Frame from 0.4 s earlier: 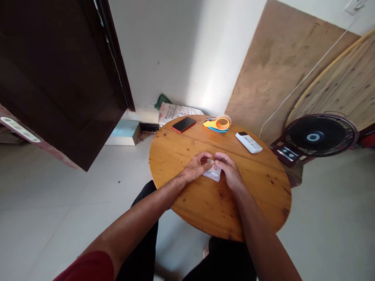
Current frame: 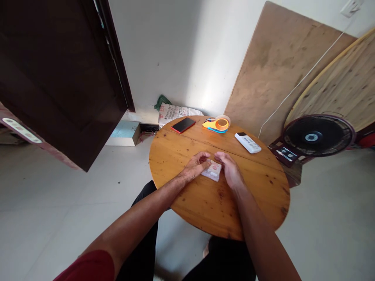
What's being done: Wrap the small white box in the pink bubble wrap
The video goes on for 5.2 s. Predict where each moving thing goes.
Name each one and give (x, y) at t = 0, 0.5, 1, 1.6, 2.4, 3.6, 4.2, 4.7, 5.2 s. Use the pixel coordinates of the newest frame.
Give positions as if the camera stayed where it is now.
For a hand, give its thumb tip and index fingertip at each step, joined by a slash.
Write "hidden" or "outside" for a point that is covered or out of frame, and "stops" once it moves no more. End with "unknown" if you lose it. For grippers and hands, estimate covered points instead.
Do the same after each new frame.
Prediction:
left hand: (213, 164)/(210, 158) (208, 162)/(208, 157) (210, 163)/(210, 161) (215, 167)/(213, 162) (217, 168)/(214, 164) stops

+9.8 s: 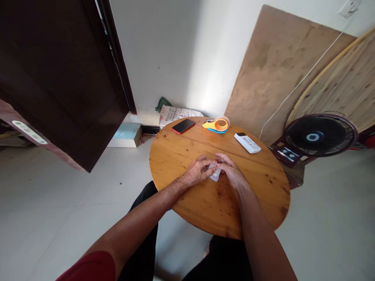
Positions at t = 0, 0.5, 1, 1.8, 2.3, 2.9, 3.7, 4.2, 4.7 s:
left hand: (216, 170)/(217, 164) (215, 170)/(217, 166) (215, 169)/(216, 167) (215, 169)/(216, 166) (215, 169)/(215, 164) (215, 169)/(215, 166) (215, 170)/(216, 166) (214, 168)/(216, 166) (209, 163)/(211, 161)
right hand: (217, 165)/(215, 155) (219, 162)/(216, 156) (219, 164)/(217, 158) (219, 163)/(218, 164) (219, 165)/(216, 165) (218, 160)/(217, 158) (218, 164)/(216, 157) (219, 165)/(217, 157) (224, 159)/(222, 155)

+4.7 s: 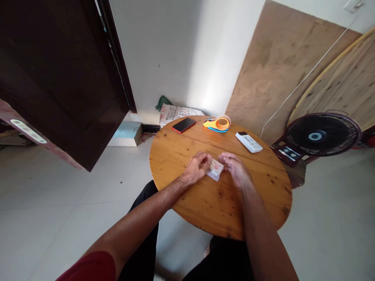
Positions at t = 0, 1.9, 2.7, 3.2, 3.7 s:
pink bubble wrap: (215, 170) (220, 171) (218, 169) (219, 168) (218, 163)
left hand: (210, 163)/(212, 160) (214, 169)/(212, 168) (210, 165)/(210, 162) unknown
right hand: (225, 158)/(223, 155) (227, 163)/(227, 160) (229, 153)/(231, 150) (232, 153)/(232, 151) (232, 154)/(232, 151)

